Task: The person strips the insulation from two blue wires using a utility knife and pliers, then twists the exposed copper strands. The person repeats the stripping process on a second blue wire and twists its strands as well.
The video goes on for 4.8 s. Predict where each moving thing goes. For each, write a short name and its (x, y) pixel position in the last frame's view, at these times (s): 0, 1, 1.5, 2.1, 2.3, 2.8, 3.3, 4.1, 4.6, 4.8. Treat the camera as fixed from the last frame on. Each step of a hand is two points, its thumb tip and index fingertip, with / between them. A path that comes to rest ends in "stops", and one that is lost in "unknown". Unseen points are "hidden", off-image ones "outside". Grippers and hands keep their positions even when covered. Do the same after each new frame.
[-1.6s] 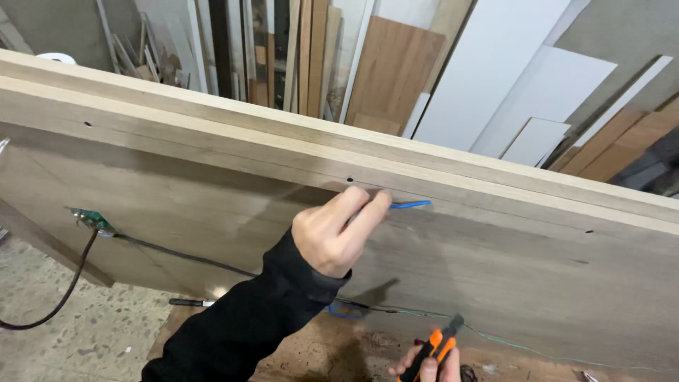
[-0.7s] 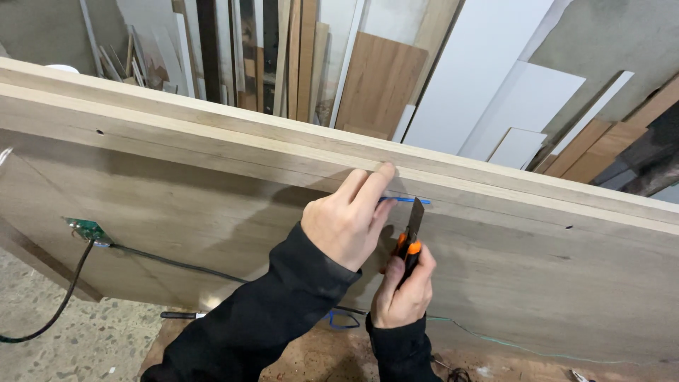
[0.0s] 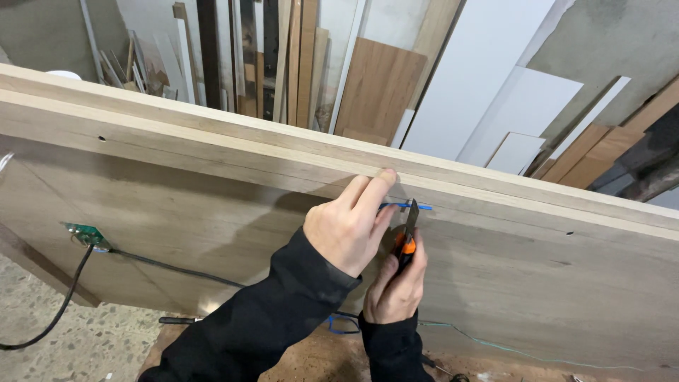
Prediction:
blue wire: (395, 205) (401, 202) (406, 207) (398, 215) (398, 216) (398, 222) (403, 220) (406, 219) (418, 223) (428, 225)
orange and black utility knife: (406, 245) (409, 245) (407, 248) (434, 251) (441, 249) (441, 248) (449, 245) (451, 246) (463, 250) (475, 249)
left hand: (392, 208)/(391, 173) (393, 205)/(396, 167) (387, 224)/(392, 202) (385, 226)/(381, 212) (390, 221)/(383, 212) (386, 224)/(389, 229) (396, 227)/(401, 229) (398, 222)/(399, 230) (409, 230)/(416, 238) (423, 233)/(424, 237)
right hand: (393, 254)/(420, 232) (395, 250)/(425, 232) (390, 249)/(426, 231) (429, 257)/(445, 231) (439, 256)/(450, 231) (444, 258)/(449, 229) (450, 261)/(455, 230) (457, 260)/(462, 230) (471, 262)/(475, 234) (483, 265)/(488, 235)

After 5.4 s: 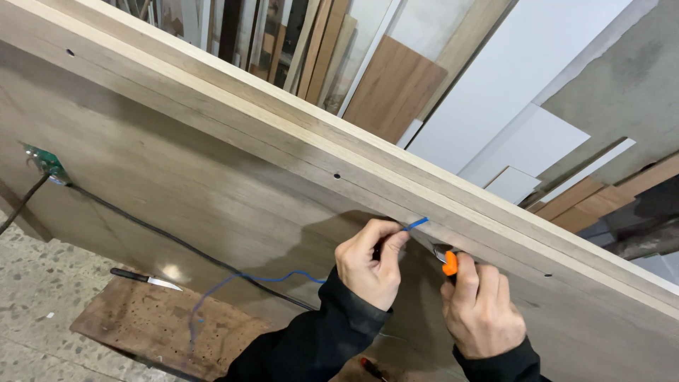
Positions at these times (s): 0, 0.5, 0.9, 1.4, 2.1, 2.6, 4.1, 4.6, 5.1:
blue wire: (410, 227) (406, 222) (395, 217) (401, 219) (417, 241) (430, 345) outside outside outside
orange and black utility knife: (450, 264) (441, 259) (428, 253) (439, 252) (467, 274) outside outside outside outside
left hand: (400, 231)/(397, 233) (395, 223)/(398, 235) (383, 216)/(385, 247) (392, 227)/(394, 232) (415, 246)/(405, 250) (418, 344)/(411, 348) outside outside outside
right hand: (451, 278)/(466, 251) (445, 274)/(458, 247) (434, 267)/(444, 244) (449, 268)/(459, 244) (478, 290)/(488, 265) (476, 348)/(468, 318) outside outside outside

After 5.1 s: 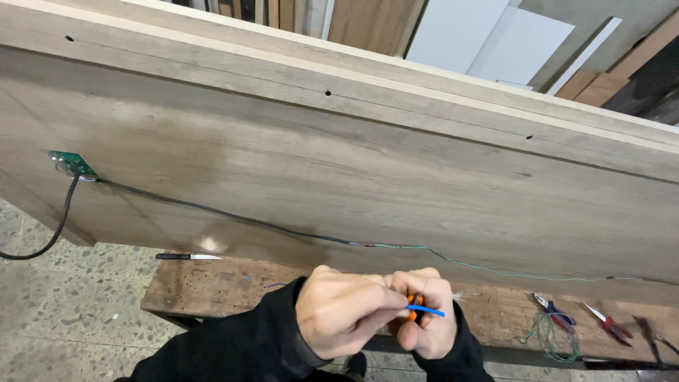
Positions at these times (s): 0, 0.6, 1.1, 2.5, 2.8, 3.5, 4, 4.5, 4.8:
orange and black utility knife: (415, 306) (408, 299) (411, 299) (412, 291) (412, 296) (416, 297) (409, 291) (404, 296) (403, 293)
left hand: (403, 313)/(400, 304) (396, 311)/(393, 300) (397, 312)/(393, 302) (392, 301)/(399, 296) (396, 303)/(400, 310) (397, 301)/(400, 312) (392, 295)/(399, 305) (391, 303)/(394, 309) (389, 298)/(386, 302)
right hand: (410, 343)/(408, 313) (395, 326)/(406, 306) (400, 327)/(398, 310) (381, 311)/(405, 288) (387, 331)/(411, 288) (390, 337)/(424, 284) (385, 332)/(414, 284) (384, 337)/(408, 289) (379, 328)/(409, 289)

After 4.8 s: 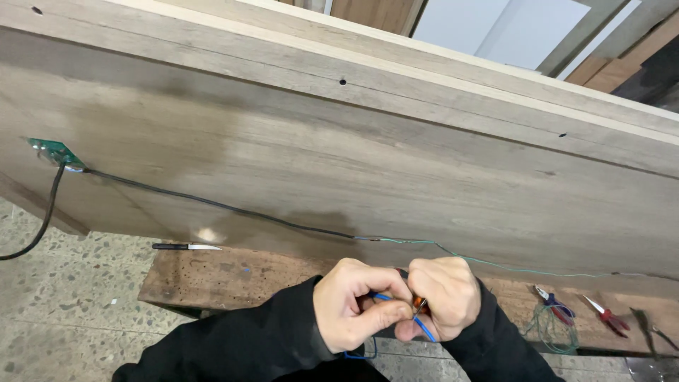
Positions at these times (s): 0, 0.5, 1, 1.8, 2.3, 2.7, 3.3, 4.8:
blue wire: (418, 322) (414, 319) (406, 313) (412, 300) (411, 294) (409, 298) (411, 309) (408, 301)
orange and black utility knife: (419, 302) (422, 303) (415, 299) (402, 296) (405, 308) (400, 312) (411, 297) (404, 318)
left hand: (406, 311)/(402, 314) (401, 314)/(401, 304) (396, 311)/(393, 302) (390, 300)/(388, 292) (399, 299)/(395, 288) (400, 306)/(396, 292) (399, 310)/(392, 297) (393, 311)/(399, 296)
right hand: (395, 341)/(425, 297) (392, 337)/(431, 295) (385, 334)/(422, 298) (398, 316)/(383, 293) (433, 317)/(389, 309) (413, 312)/(390, 303) (404, 309)/(408, 290) (411, 318)/(386, 292)

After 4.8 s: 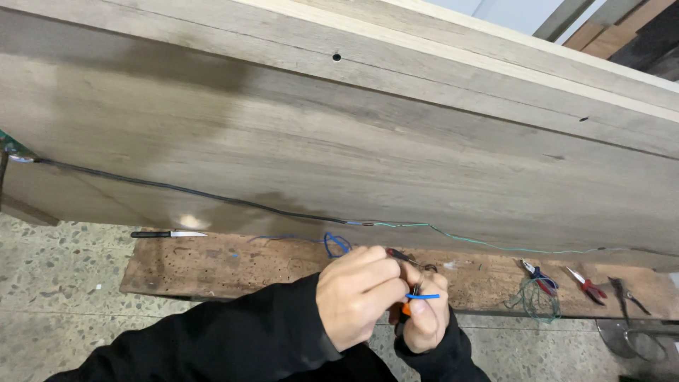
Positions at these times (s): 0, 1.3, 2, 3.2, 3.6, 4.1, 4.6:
blue wire: (413, 297) (392, 289) (304, 262) (352, 325) (355, 336) stops
orange and black utility knife: (406, 309) (420, 315) (362, 221) (321, 254) stops
left hand: (396, 307)/(403, 293) (382, 294)/(380, 283) (295, 268)/(294, 268) (321, 336)/(341, 316) (323, 348)/(338, 328) (324, 348)/(335, 330) (327, 344)/(336, 329)
right hand: (413, 307)/(385, 278) (441, 287)/(414, 275) (374, 240)/(351, 205) (356, 331)/(377, 334) (358, 340)/(382, 345) (362, 348)/(387, 350) (367, 351)/(391, 356)

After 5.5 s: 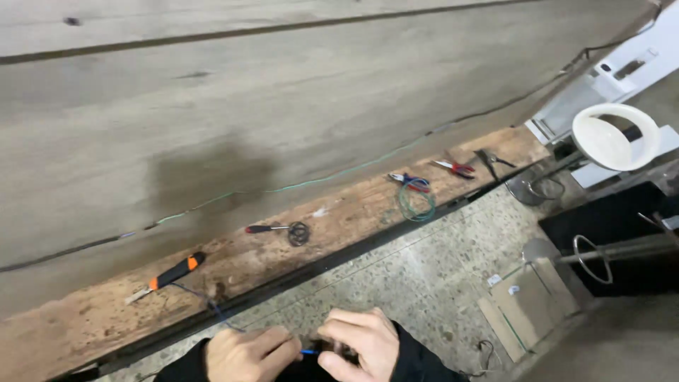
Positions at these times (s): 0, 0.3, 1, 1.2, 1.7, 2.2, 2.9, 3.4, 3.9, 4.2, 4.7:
blue wire: (306, 351) (359, 301) (452, 243) (459, 242) (472, 238) (473, 230) (481, 237) (478, 237) (441, 239) (445, 241) (461, 234)
red and blue handled pliers: (408, 181) (408, 181) (408, 181) (408, 181) (415, 191) (421, 201) (455, 224) (453, 221) (448, 221) (450, 211) (462, 188)
coil of green wire: (415, 202) (415, 202) (415, 202) (416, 204) (438, 205) stops
left hand: (289, 362)/(291, 349) (358, 339)/(357, 322) (447, 246)/(445, 244) (457, 248)/(456, 247) (473, 243)/(471, 243) (471, 238)/(470, 236) (475, 247)/(477, 241) (472, 247)/(473, 241) (469, 247)/(469, 242) (471, 257)/(470, 246) (482, 245)/(471, 247)
right hand: (322, 364)/(324, 346) (377, 330)/(379, 327) (451, 205)/(449, 205) (457, 207)/(454, 208) unknown

